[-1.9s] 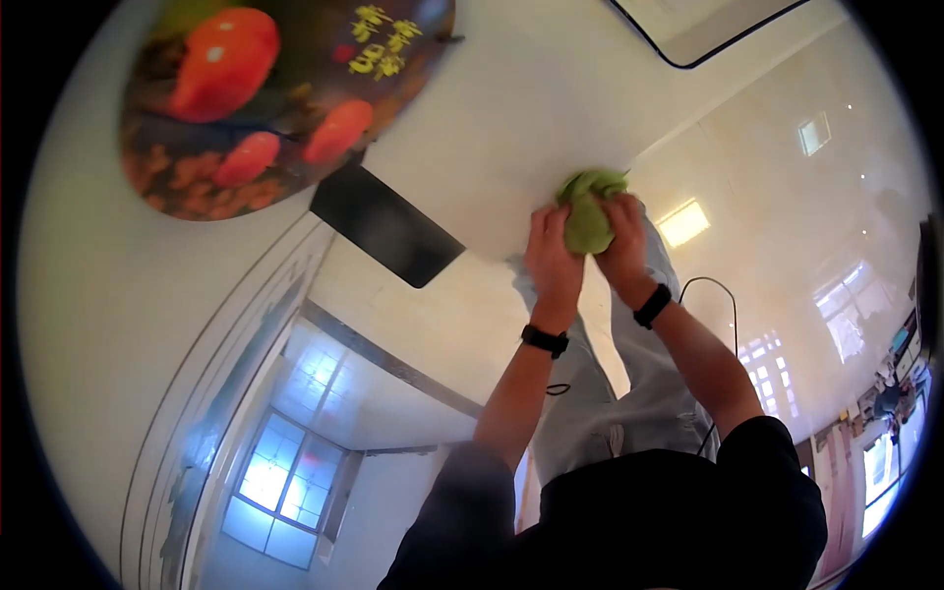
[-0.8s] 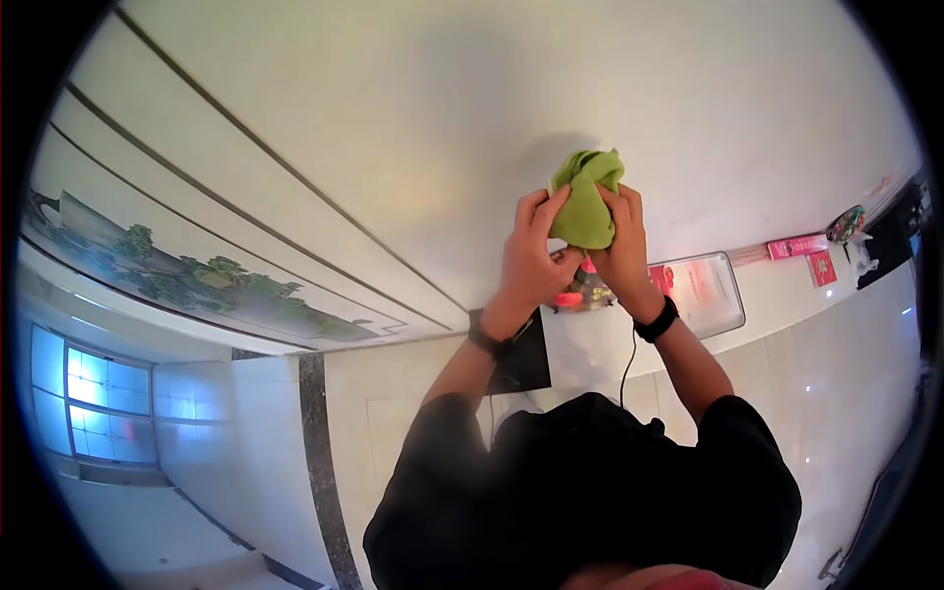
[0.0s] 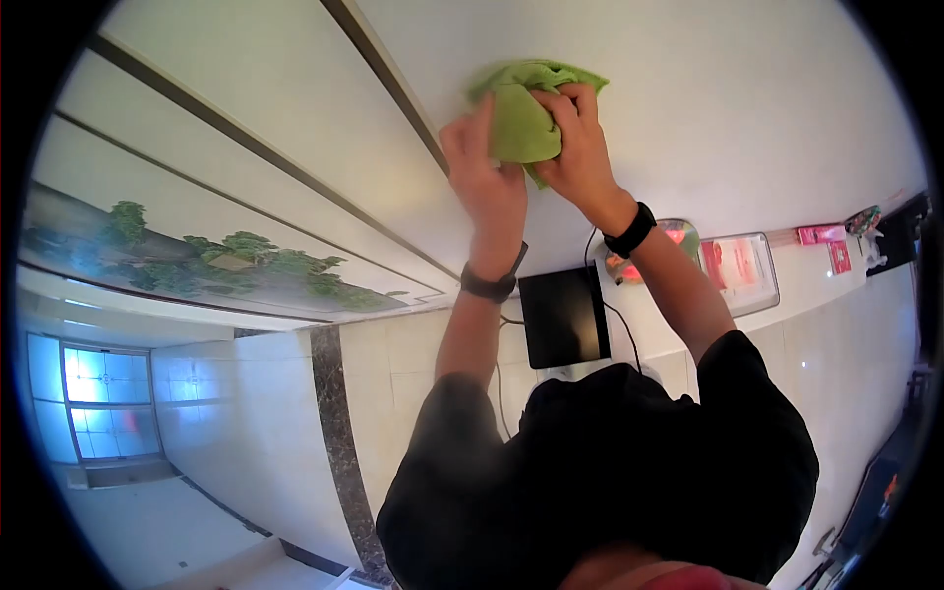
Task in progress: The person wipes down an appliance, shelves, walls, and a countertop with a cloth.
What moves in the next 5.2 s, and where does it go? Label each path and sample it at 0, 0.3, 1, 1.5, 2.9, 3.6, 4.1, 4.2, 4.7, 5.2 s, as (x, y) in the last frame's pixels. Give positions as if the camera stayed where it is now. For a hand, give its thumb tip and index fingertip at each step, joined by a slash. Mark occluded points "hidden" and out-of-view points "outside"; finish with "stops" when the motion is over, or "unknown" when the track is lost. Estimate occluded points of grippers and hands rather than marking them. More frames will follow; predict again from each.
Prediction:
green cloth: (528, 111) (542, 162) (496, 175) (353, 222) (242, 239) (256, 253) (236, 272) (235, 275) (200, 286) (193, 286)
left hand: (501, 143)/(489, 95) (522, 188)/(517, 152) (478, 201)/(472, 164) (344, 242)/(327, 217) (240, 255)/(223, 232) (252, 276)/(242, 250) (234, 283)/(223, 267) (232, 287)/(221, 270) (203, 295)/(190, 281) (193, 292)/(182, 281)
right hand: (528, 143)/(529, 90) (537, 180)/(545, 147) (498, 190)/(503, 160) (360, 230)/(353, 210) (249, 245)/(241, 228) (264, 263)/(257, 247) (244, 271)/(237, 262) (245, 275)/(237, 266) (204, 289)/(197, 280) (201, 287)/(193, 279)

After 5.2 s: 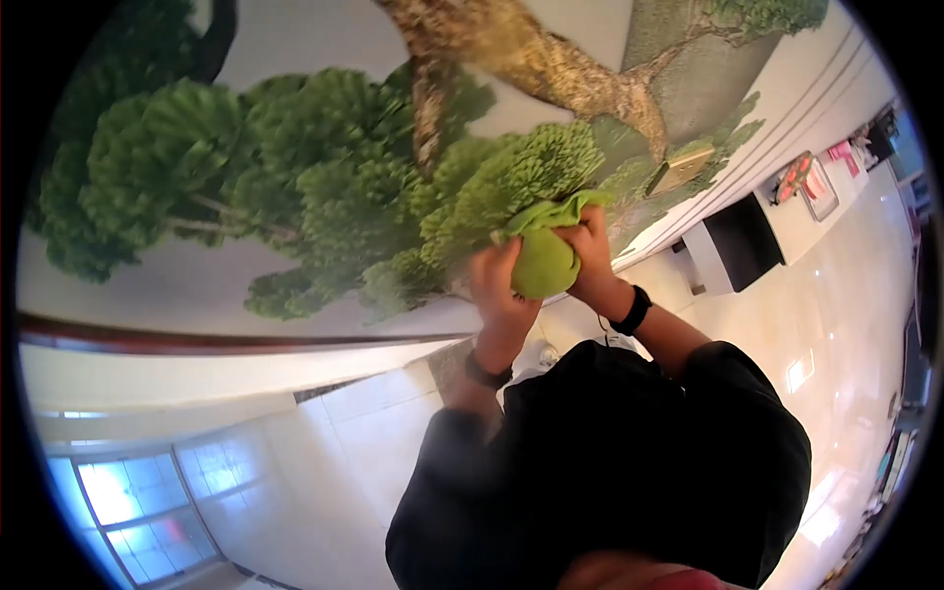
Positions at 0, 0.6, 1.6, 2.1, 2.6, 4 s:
green cloth: (546, 243) (669, 185) (803, 133) (790, 148) (805, 131) (816, 273)
left hand: (533, 262)/(514, 238) (663, 202)/(655, 166) (797, 147)/(807, 121) (787, 162)/(791, 139) (797, 144)/(809, 120) (815, 284)/(811, 271)
right hand: (540, 251)/(544, 227) (656, 199)/(669, 164) (796, 142)/(804, 122) (782, 154)/(789, 139) (798, 139)/(805, 120) (817, 283)/(817, 267)

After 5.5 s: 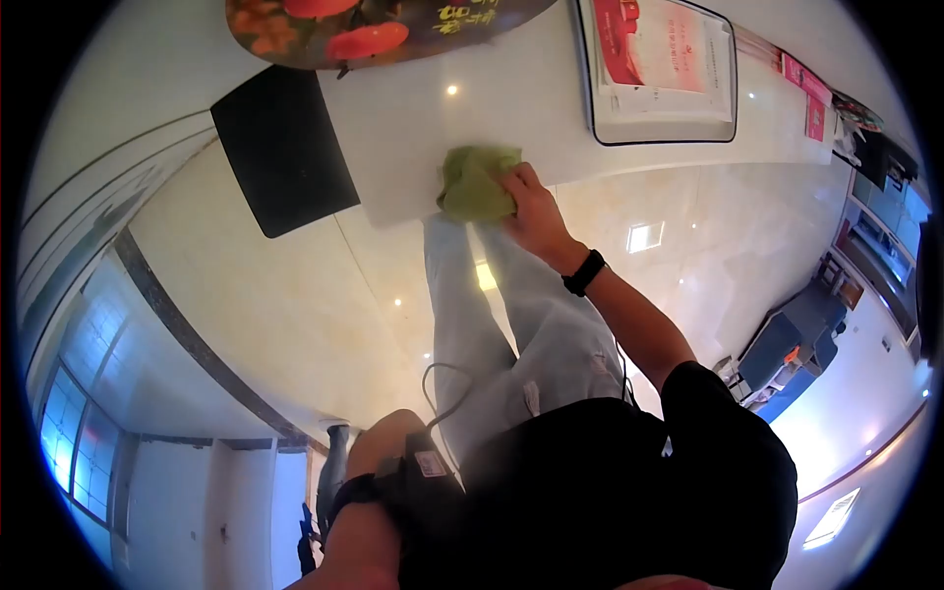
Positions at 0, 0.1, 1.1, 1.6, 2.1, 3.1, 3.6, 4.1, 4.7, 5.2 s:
green cloth: hidden (464, 178) (399, 150) (474, 171) (389, 143) (526, 122) (545, 146) (638, 168) (644, 165) (752, 157)

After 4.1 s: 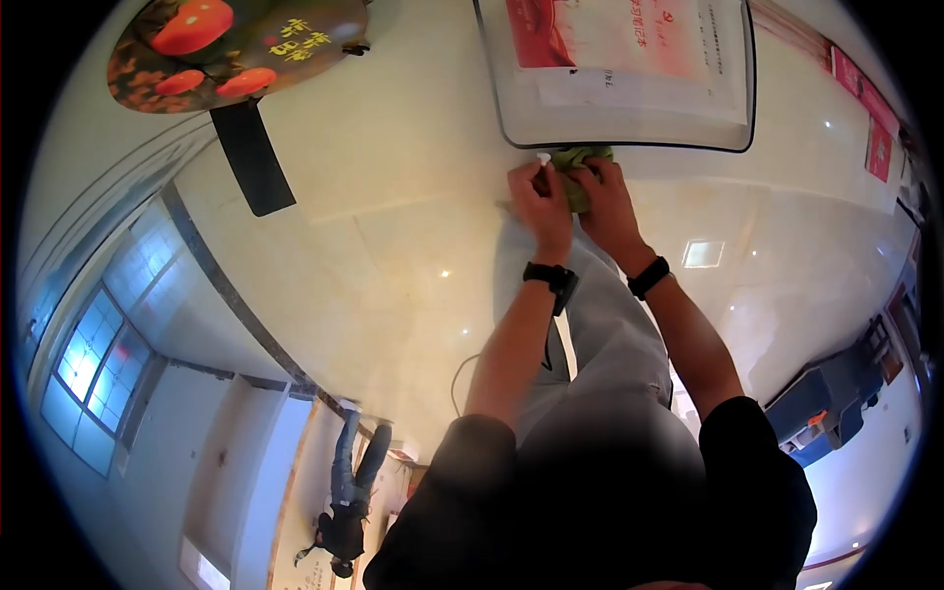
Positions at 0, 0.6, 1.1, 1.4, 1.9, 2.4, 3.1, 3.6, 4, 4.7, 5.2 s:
green cloth: (575, 177) (592, 173) (783, 181) (797, 173) (832, 146) (815, 163) (831, 116) (813, 164) (805, 140) (797, 99) (810, 159)
left hand: (546, 167)/(532, 163) (571, 172)/(560, 170) (765, 177)/(759, 174) (792, 159)/(784, 157) (830, 125)/(824, 119) (812, 148)/(808, 144) (830, 95)/(825, 88) (811, 151)/(809, 145) (800, 121)/(798, 115) (791, 78)/(787, 73) (806, 146)/(805, 140)
right hand: (583, 201)/(570, 173) (605, 196)/(593, 180) (787, 204)/(788, 185) (793, 193)/(799, 175) (826, 159)/(830, 139) (805, 184)/(812, 160) (823, 128)/(826, 104) (805, 185)/(809, 159) (798, 161)/(801, 132) (791, 114)/(792, 86) (797, 178)/(803, 152)

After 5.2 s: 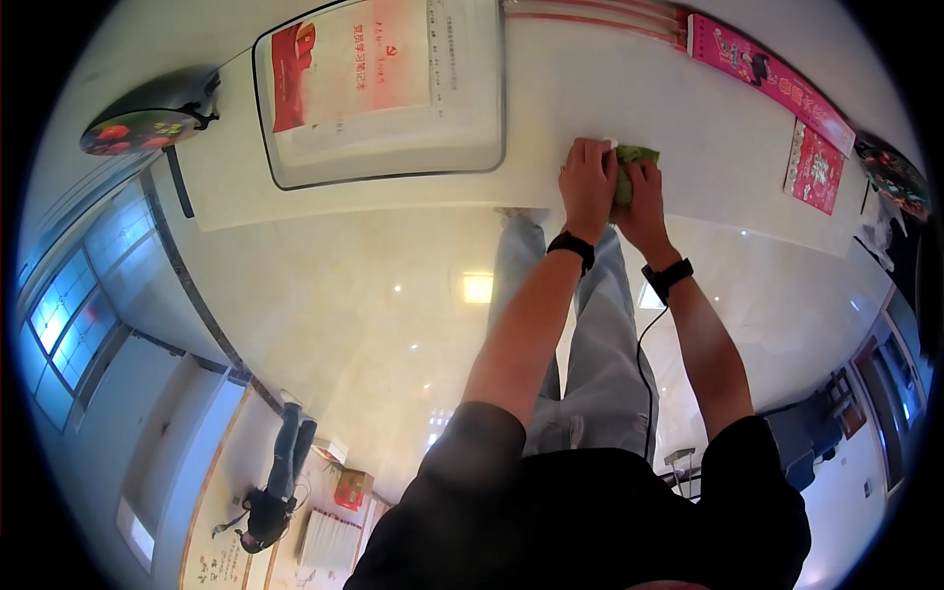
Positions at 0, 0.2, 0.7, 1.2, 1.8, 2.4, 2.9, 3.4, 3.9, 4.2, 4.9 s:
green cloth: (627, 170) (613, 188) (610, 181) (752, 154) (762, 183) (761, 168) (728, 194) (785, 222) (845, 243) (855, 219) (854, 230)
left hand: (611, 152)/(606, 144) (600, 171)/(594, 163) (596, 160)/(589, 152) (748, 131)/(744, 122) (747, 165)/(746, 158) (756, 145)/(749, 138) (721, 176)/(715, 170) (779, 210)/(777, 202) (845, 231)/(847, 227) (858, 207)/(858, 201) (855, 216)/(855, 212)
right hand: (615, 197)/(621, 163) (602, 213)/(608, 182) (602, 212)/(608, 177) (741, 171)/(752, 148) (767, 207)/(772, 188) (760, 179)/(764, 169) (720, 218)/(729, 197) (778, 239)/(785, 226) (835, 256)/(843, 240) (848, 229)/(855, 214) (848, 238)/(855, 225)

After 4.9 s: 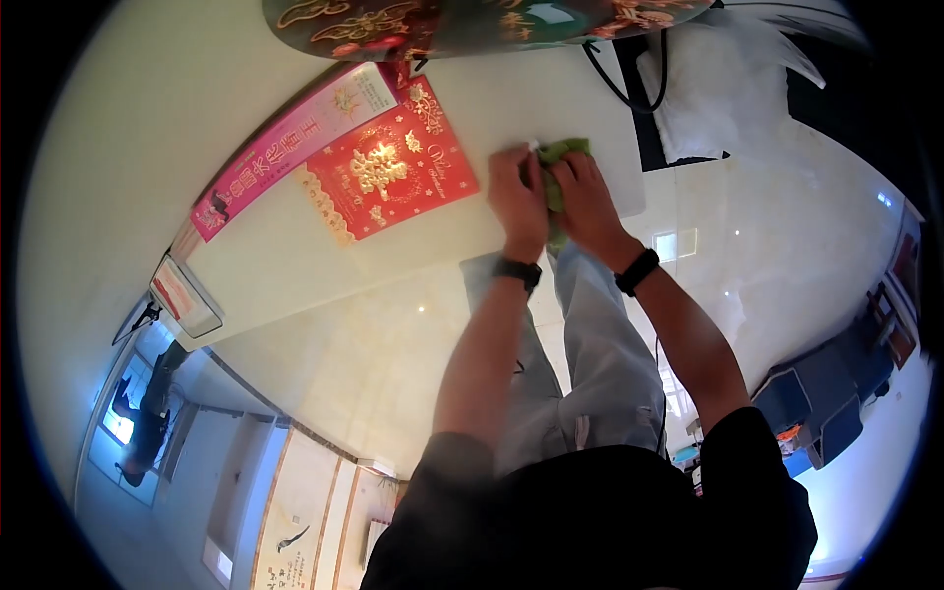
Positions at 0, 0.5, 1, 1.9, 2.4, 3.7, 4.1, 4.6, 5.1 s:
green cloth: (555, 176) (575, 171) (723, 342) hidden hidden hidden hidden hidden hidden
left hand: (533, 153)/(526, 146) (552, 144)/(540, 137) (733, 309)/(722, 295) unknown
right hand: (553, 196)/(552, 165) (570, 194)/(575, 156) (694, 352)/(723, 316) unknown

